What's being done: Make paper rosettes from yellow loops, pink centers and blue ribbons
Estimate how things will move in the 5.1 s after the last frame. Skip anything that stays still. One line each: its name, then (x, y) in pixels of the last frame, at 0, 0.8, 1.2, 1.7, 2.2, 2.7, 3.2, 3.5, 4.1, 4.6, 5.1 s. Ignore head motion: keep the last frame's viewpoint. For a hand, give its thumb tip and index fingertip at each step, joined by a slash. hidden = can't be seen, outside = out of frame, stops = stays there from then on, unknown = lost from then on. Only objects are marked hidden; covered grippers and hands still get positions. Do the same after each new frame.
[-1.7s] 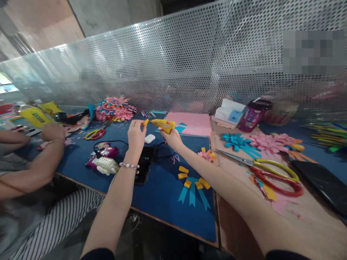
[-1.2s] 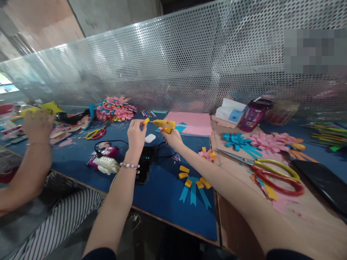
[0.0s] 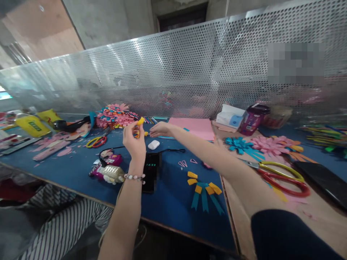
yellow paper loop: (141, 121) (195, 153) (195, 152) (196, 154) stops
left hand: (142, 126)/(139, 123) (194, 156)/(193, 151) (193, 154)/(193, 149) (195, 155)/(197, 150) (196, 157)/(198, 153) (198, 158)/(199, 154) (198, 158)/(199, 154) (198, 159)/(199, 154) (197, 157)/(198, 147) (201, 162)/(199, 148) (203, 162)/(201, 151)
right hand: (150, 124)/(150, 124) (211, 160)/(217, 156) (214, 161)/(217, 157) (210, 159)/(211, 155) stops

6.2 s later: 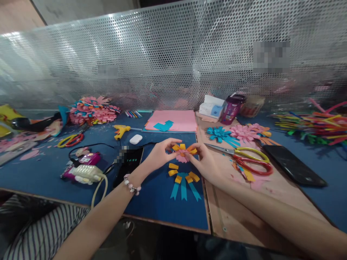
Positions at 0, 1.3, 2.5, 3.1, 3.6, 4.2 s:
yellow paper loop: (176, 147) (181, 159) (179, 144) (178, 144) stops
left hand: (181, 153)/(182, 142) (181, 156)/(185, 154) (184, 151)/(182, 147) (182, 150)/(179, 143) (183, 151)/(181, 144) (182, 150)/(178, 143)
right hand: (187, 153)/(190, 150) (198, 164)/(192, 165) (191, 149)/(193, 143) (191, 148)/(193, 144) (191, 149)/(193, 146) (188, 150)/(191, 143)

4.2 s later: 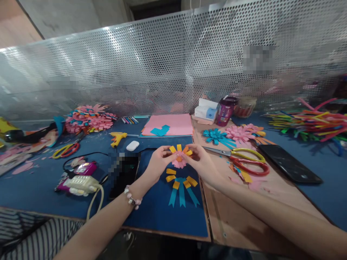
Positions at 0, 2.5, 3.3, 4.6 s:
yellow hot glue gun: (118, 136) hidden (161, 131) (163, 141)
yellow paper loop: (172, 149) (180, 154) hidden hidden
yellow paper loop: (171, 171) (85, 131) (141, 132) hidden
left hand: (179, 154)/(174, 147) (83, 133)/(83, 133) (143, 135)/(141, 131) unknown

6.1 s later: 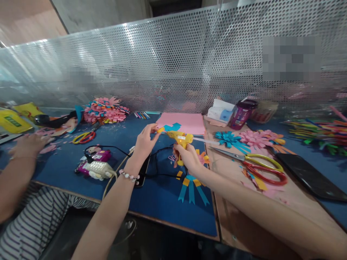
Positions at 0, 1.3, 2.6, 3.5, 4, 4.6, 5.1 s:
yellow hot glue gun: (182, 139) (130, 130) (131, 133) stops
pink paper flower center: (202, 159) hidden (198, 159) stops
yellow paper loop: (160, 130) (124, 113) (185, 153) (186, 154) (186, 154) (186, 154) (187, 151)
left hand: (160, 133)/(158, 125) (125, 118)/(117, 116) (182, 154)/(185, 149) (184, 156)/(190, 151) (185, 156)/(190, 153) (185, 154)/(189, 152) (184, 152)/(186, 140)
right hand: (174, 145)/(176, 150) (130, 115)/(131, 118) (200, 156)/(203, 153) (197, 159)/(201, 155) (197, 158)/(201, 155) (197, 159)/(200, 156) (198, 156)/(201, 154)

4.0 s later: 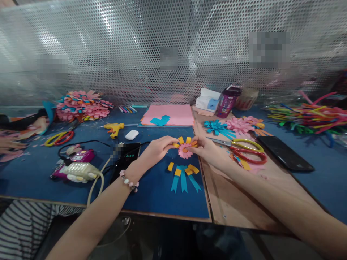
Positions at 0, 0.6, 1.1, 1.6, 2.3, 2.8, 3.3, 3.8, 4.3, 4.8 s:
yellow paper loop: (181, 140) (181, 140) (183, 138) (182, 138) (180, 139) (188, 151) (178, 157) stops
yellow paper loop: (176, 145) (176, 145) (177, 142) (175, 141) (174, 143) (181, 147) (173, 152) stops
left hand: (175, 147)/(180, 143) (175, 145)/(179, 143) (174, 143)/(175, 130) (182, 149)/(178, 134) (181, 148)/(177, 135) (172, 132)/(170, 130) (179, 147)/(179, 138) stops
right hand: (187, 147)/(191, 145) (187, 149)/(190, 145) (188, 146)/(191, 144) (187, 145)/(190, 143) (186, 146)/(188, 144) (193, 149)/(191, 150) (195, 155)/(185, 157) (195, 155)/(185, 158) (192, 156)/(184, 157) (192, 155)/(185, 157)

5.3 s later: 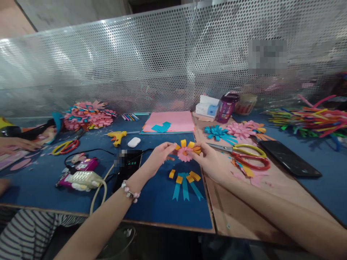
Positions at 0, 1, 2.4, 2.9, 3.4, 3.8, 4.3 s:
yellow hot glue gun: (117, 136) (117, 136) (117, 136) (120, 115) (124, 91) (160, 106) (159, 116)
pink paper flower center: (185, 154) (190, 157) (176, 153) stops
yellow paper loop: (172, 174) (172, 174) (120, 122) (109, 121) (105, 121) (117, 123) (135, 123)
left hand: (176, 145)/(179, 148) (175, 169)/(168, 163) (128, 126)/(121, 121) (114, 124)/(105, 121) (106, 126)/(101, 124) (120, 124)/(117, 122) (137, 127)/(129, 121)

